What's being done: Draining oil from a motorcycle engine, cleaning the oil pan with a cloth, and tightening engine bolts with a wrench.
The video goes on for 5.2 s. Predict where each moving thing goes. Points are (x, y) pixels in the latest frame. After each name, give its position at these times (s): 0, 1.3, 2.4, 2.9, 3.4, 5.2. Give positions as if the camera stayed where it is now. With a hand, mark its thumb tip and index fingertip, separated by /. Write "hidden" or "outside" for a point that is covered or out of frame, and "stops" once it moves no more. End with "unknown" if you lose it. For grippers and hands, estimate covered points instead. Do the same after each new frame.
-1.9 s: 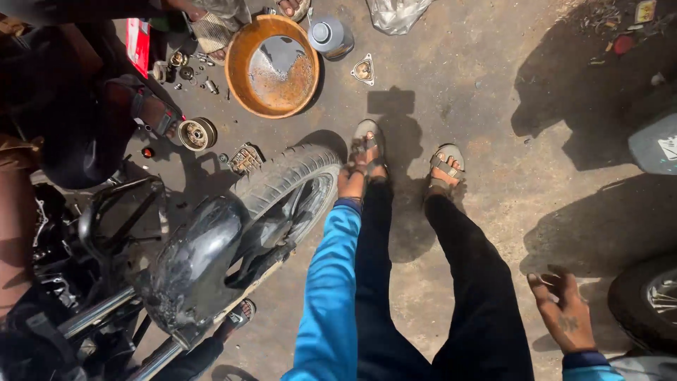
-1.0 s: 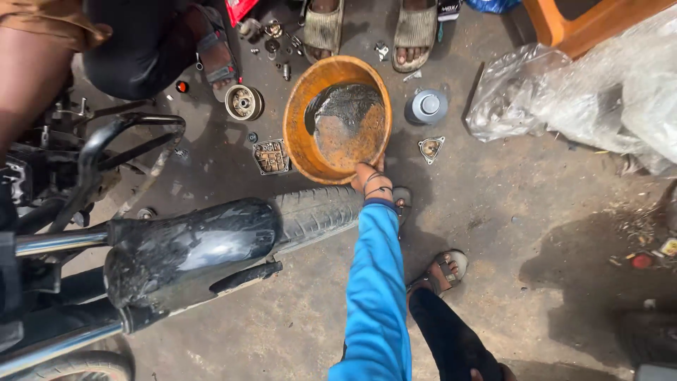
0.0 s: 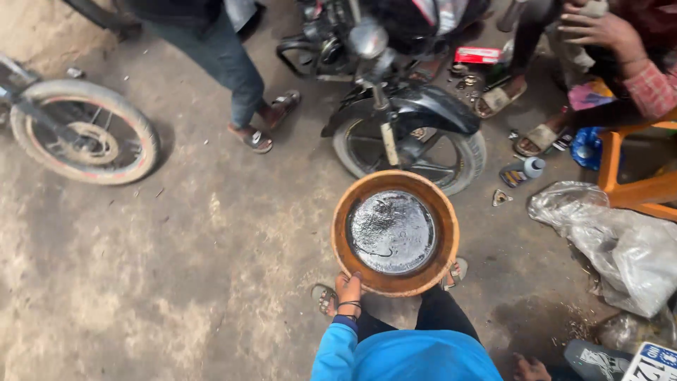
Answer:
orange plastic basin: (395, 233) outside outside outside outside outside
left hand: (357, 271)/(358, 269) outside outside outside outside outside
right hand: (512, 349)/(515, 358) (124, 274)/(136, 269) outside outside outside outside

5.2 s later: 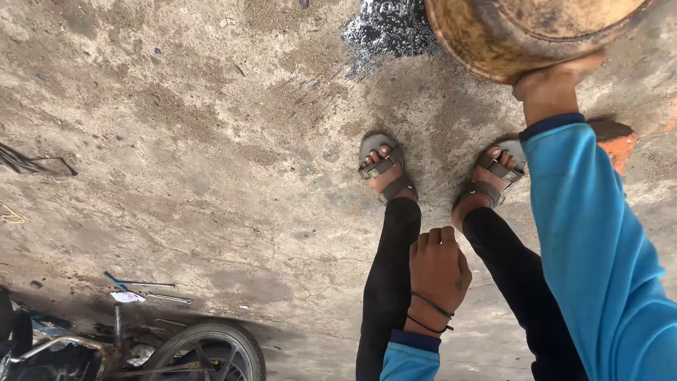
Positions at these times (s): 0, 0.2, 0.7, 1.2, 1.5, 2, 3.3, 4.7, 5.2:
orange plastic basin: (534, 21) outside outside outside outside outside hidden hidden hidden
left hand: (462, 251)/(454, 234) (466, 248)/(460, 235) (468, 233)/(452, 212) (438, 244)/(427, 229) (448, 323)/(432, 318) outside unknown
right hand: outside outside (597, 1)/outside (675, 29)/outside outside outside unknown

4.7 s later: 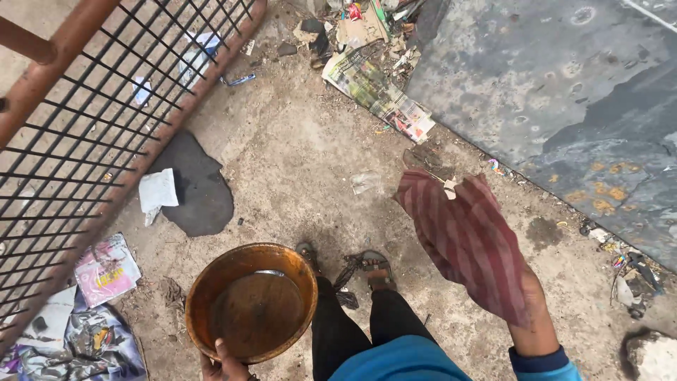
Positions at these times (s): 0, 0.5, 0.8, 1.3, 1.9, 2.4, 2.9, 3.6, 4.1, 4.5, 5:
orange plastic basin: (252, 304) (236, 359) outside outside outside outside outside outside outside outside outside
maroon striped cloth: (465, 241) (404, 263) (181, 303) outside outside outside outside outside outside outside outside
left hand: (218, 342)/(204, 336) outside outside outside outside outside outside outside outside outside outside
right hand: (484, 237)/(475, 221) (284, 240)/(263, 223) (176, 293)/(146, 275) outside outside outside outside outside outside outside outside

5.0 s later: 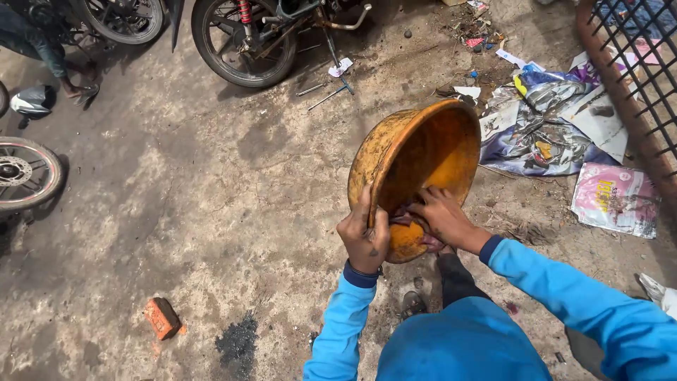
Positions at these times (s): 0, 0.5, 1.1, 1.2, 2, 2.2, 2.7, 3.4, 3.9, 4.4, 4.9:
orange plastic basin: (415, 178) (382, 108) (318, 105) (298, 84) (252, 45) (255, 36) (245, 1) (246, 24) (242, 19) (227, 33) (231, 31)
maroon striped cloth: (413, 224) (398, 174) (333, 104) (321, 99) (293, 75) (277, 65) (271, 41) (260, 70) (283, 47) (267, 84) (275, 89)
left hand: (377, 209)/(366, 181) (365, 133)/(349, 114) (293, 126)/(280, 107) (277, 102)/(264, 84) (217, 65)/(207, 60) (220, 54)/(209, 50) (223, 32)/(210, 27) (224, 50)/(209, 47) (214, 59)/(206, 69) (208, 63)/(212, 73) (216, 52)/(213, 52)
right hand: (417, 221)/(406, 207) (392, 165)/(393, 165) (352, 104)/(337, 94) (332, 112)/(320, 95) (292, 68)/(283, 61) (290, 88)/(288, 86) (292, 68)/(278, 59) (284, 86)/(263, 72) (305, 55)/(297, 52) (285, 86)/(274, 83) (285, 100)/(274, 100)

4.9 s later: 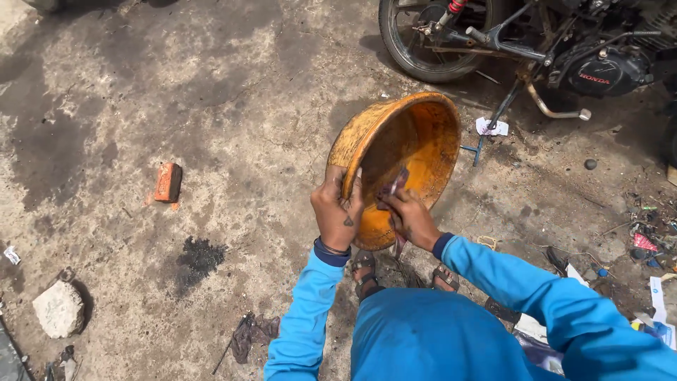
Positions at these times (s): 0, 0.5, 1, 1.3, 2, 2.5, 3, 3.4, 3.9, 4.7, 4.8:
orange plastic basin: (394, 169) (365, 180) (375, 156) (381, 170) (340, 174) (343, 166) (370, 180) (373, 166) (386, 164) (421, 166) (411, 164)
maroon striped cloth: (394, 194) (399, 168) (355, 226) (396, 209) (357, 196) (355, 210) (374, 236) (384, 125) (367, 204) (388, 141) (379, 163)
left hand: (354, 176)/(351, 173) (315, 175)/(311, 171) (337, 146)/(328, 149) (337, 156)/(332, 150) (309, 140)/(300, 137) (289, 200)/(289, 207) (321, 181)/(318, 192) (337, 145)/(324, 154) (345, 152)/(337, 164) (370, 149)/(356, 157) (362, 147)/(354, 154)
right hand: (391, 216)/(382, 202) (411, 178)/(401, 159) (350, 221)/(342, 211) (398, 213)/(396, 193) (386, 219)/(361, 205) (369, 231)/(361, 221) (379, 243)/(369, 229) (404, 151)/(387, 128) (372, 180)/(368, 166) (383, 154)/(384, 131) (379, 184)/(366, 162)

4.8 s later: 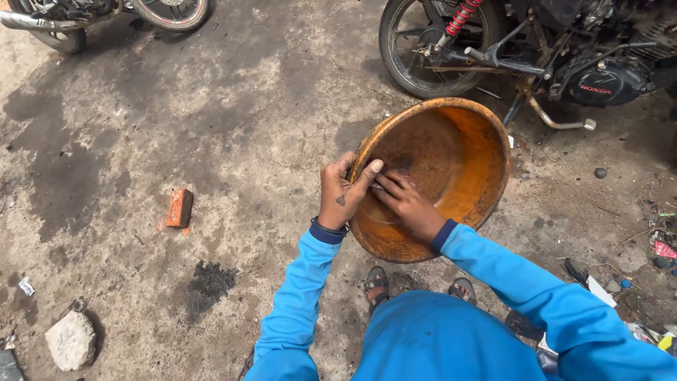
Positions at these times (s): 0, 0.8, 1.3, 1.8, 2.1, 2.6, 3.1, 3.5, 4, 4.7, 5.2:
orange plastic basin: (428, 179) (430, 181) (452, 193) (467, 185) (470, 185) (452, 184) (456, 200) (445, 192) (437, 174) (396, 129) (413, 156)
maroon striped cloth: (394, 180) (436, 184) (433, 199) (438, 187) (457, 187) (452, 186) (440, 208) (404, 214) (425, 189) (487, 243) (541, 366)
left hand: (380, 165)/(371, 172) (380, 161)/(364, 178) (385, 186)/(372, 190) (413, 197)/(403, 204) (383, 196)/(378, 209) (393, 194)/(391, 202) (407, 209)/(403, 215) (384, 200)/(385, 201) (370, 185)/(360, 192) (355, 162)/(347, 169) (377, 146)/(366, 146)
right hand: (395, 200)/(381, 180) (446, 172)/(447, 152) (436, 205)/(431, 185) (438, 198)/(451, 162) (471, 188)/(468, 161) (472, 190)/(485, 164) (433, 228)/(454, 192) (425, 242)/(403, 213) (440, 212)/(422, 186) (497, 257)/(499, 239) (550, 378)/(563, 374)

